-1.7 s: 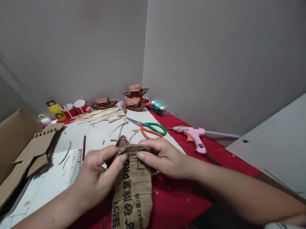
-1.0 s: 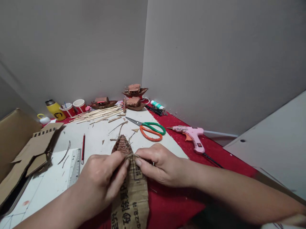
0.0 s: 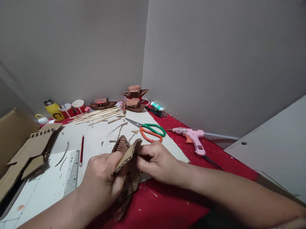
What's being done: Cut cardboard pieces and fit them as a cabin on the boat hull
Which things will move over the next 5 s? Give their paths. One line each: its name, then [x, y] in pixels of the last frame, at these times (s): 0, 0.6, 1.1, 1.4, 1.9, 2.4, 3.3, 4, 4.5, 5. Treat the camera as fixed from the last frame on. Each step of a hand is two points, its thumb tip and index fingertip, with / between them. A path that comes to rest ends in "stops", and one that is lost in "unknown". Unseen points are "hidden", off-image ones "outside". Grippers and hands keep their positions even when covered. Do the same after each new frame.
curved brown cardboard piece with printed underside: [130, 167] [133, 172] [123, 157] [133, 161] [129, 163] [127, 143] [131, 149] [137, 142] [143, 135] [147, 134]
left hand: [124, 163]/[121, 175] [125, 164]/[122, 180] [131, 159]/[134, 158] [125, 164]/[124, 176] [133, 163]/[137, 171] [131, 156]/[131, 166] [131, 164]/[129, 178] [130, 159]/[126, 175] [130, 162]/[130, 176] [126, 161]/[125, 174]
right hand: [134, 162]/[145, 168] [136, 160]/[151, 167] [136, 167]/[139, 173] [136, 165]/[141, 172] [136, 165]/[145, 172] [135, 161]/[142, 168] [136, 169]/[142, 172] [134, 163]/[132, 160] [134, 157]/[129, 152] [129, 162]/[136, 168]

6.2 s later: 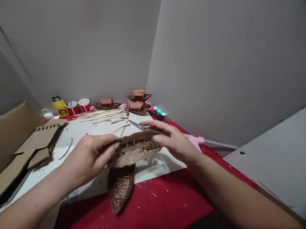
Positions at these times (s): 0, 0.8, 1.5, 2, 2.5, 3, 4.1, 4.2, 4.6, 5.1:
curved brown cardboard piece with printed underside: [135, 148] [145, 162] [146, 130] [128, 138] [126, 141] [128, 147] [132, 152] [134, 153] [127, 151] [125, 155]
brown ribbed cardboard boat hull: [121, 179] [121, 179] [123, 172] [113, 165] [113, 165] [113, 165] [111, 176] [111, 178] [112, 173] [115, 174]
left hand: [116, 147]/[120, 150] [115, 155]/[121, 148] [117, 161]/[117, 149] [111, 144]/[116, 130] [107, 144]/[119, 137] [113, 145]/[123, 141] [117, 153]/[123, 149] [120, 156]/[126, 154] [113, 155]/[120, 154] [113, 157]/[118, 158]
right hand: [151, 137]/[141, 127] [143, 151]/[129, 143] [153, 136]/[144, 125] [136, 153]/[130, 140] [134, 156]/[127, 147] [135, 154]/[132, 148] [136, 158]/[137, 150] [138, 157]/[139, 147] [131, 153]/[134, 149] [129, 156]/[133, 154]

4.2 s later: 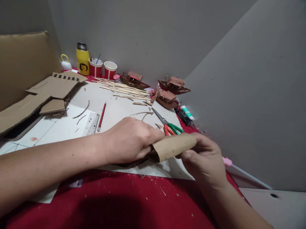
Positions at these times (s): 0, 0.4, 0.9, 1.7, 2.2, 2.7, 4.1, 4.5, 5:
curved brown cardboard piece with printed underside: [173, 146] [158, 139] [151, 142] [150, 144] [150, 146] [149, 149] [140, 154] [138, 152] [140, 146]
brown ribbed cardboard boat hull: [139, 162] [138, 156] [136, 157] [136, 157] [137, 159] [138, 161] [133, 161] [129, 160] [139, 153]
left hand: [154, 142]/[158, 142] [140, 136]/[146, 138] [134, 138]/[138, 141] [133, 138]/[136, 140] [132, 139]/[137, 144] [130, 141]/[134, 144] [127, 150]/[132, 153] [127, 145]/[129, 151] [127, 126]/[138, 120]
right hand: [178, 152]/[180, 141] [164, 144]/[164, 140] [158, 145]/[160, 143] [158, 146]/[159, 145] [159, 149]/[162, 151] [157, 159]/[155, 161] [158, 170]/[152, 167] [160, 148]/[152, 133] [149, 143]/[142, 147]

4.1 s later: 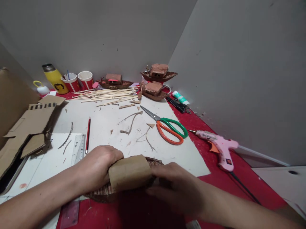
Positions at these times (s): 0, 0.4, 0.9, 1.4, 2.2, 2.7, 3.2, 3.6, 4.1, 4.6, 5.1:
curved brown cardboard piece with printed underside: [130, 173] [128, 170] [132, 159] [129, 157] [123, 156] [122, 157] [123, 159] [126, 160] [128, 159] [124, 148] [129, 125]
brown ribbed cardboard boat hull: [122, 186] [118, 185] [130, 170] [130, 170] [127, 168] [124, 167] [124, 167] [125, 167] [126, 167] [124, 155] [126, 132]
left hand: [116, 171]/[123, 172] [115, 166]/[120, 172] [107, 151]/[119, 137] [122, 162]/[116, 151] [117, 162]/[112, 151] [111, 167]/[109, 160] [113, 177]/[102, 147] [114, 179]/[109, 150] [113, 180]/[111, 157] [108, 165]/[109, 140] [87, 139]/[75, 119]
right hand: [150, 188]/[143, 186] [149, 162]/[138, 146] [140, 154]/[134, 160] [138, 150]/[134, 156] [137, 151]/[132, 154] [136, 151]/[132, 154] [136, 154]/[132, 157] [136, 155]/[133, 158] [136, 152]/[132, 157] [135, 143]/[132, 148] [139, 127]/[133, 131]

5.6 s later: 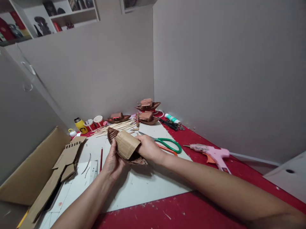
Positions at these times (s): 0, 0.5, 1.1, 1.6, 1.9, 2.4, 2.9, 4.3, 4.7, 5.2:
curved brown cardboard piece with printed underside: [127, 144] [115, 146] [128, 168] [129, 174] [128, 173] [129, 168] [118, 158] [124, 159] stops
brown ribbed cardboard boat hull: [126, 149] [115, 156] [129, 177] [132, 186] [130, 184] [127, 178] [117, 168] [126, 170] [127, 171] [127, 168]
left hand: [117, 139]/[125, 136] [106, 137]/[119, 139] [124, 148]/[136, 153] [131, 155]/[139, 159] [129, 153]/[136, 160] [126, 150]/[140, 159] [114, 143]/[130, 148] [121, 148]/[134, 151] [120, 149]/[133, 152] [122, 148]/[131, 146]
right hand: [133, 147]/[131, 149] [130, 141]/[126, 131] [133, 181]/[121, 160] [131, 181]/[125, 166] [127, 180]/[124, 164] [132, 165]/[122, 143] [129, 167]/[123, 138] [122, 176]/[117, 148] [124, 177]/[119, 147] [126, 175]/[120, 143]

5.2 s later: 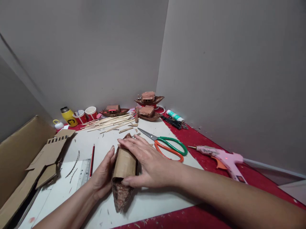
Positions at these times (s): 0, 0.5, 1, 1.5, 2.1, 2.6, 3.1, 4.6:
curved brown cardboard piece with printed underside: [125, 163] [123, 161] [119, 157] [122, 161] [123, 162] [120, 159] [122, 160] [124, 146]
brown ribbed cardboard boat hull: [124, 174] [122, 171] [119, 165] [122, 169] [123, 169] [121, 166] [122, 166] [115, 169]
left hand: [119, 148]/[129, 146] [123, 156]/[127, 146] [118, 152]/[121, 141] [121, 154]/[125, 145] [122, 154]/[126, 147] [119, 152]/[123, 146] [120, 151]/[123, 147] [107, 143]/[114, 144]
right hand: [124, 187]/[117, 142] [126, 176]/[120, 136] [126, 146]/[126, 136] [125, 153]/[123, 144] [125, 153]/[122, 146] [124, 162]/[120, 142] [125, 166]/[120, 145] [132, 159]/[126, 127]

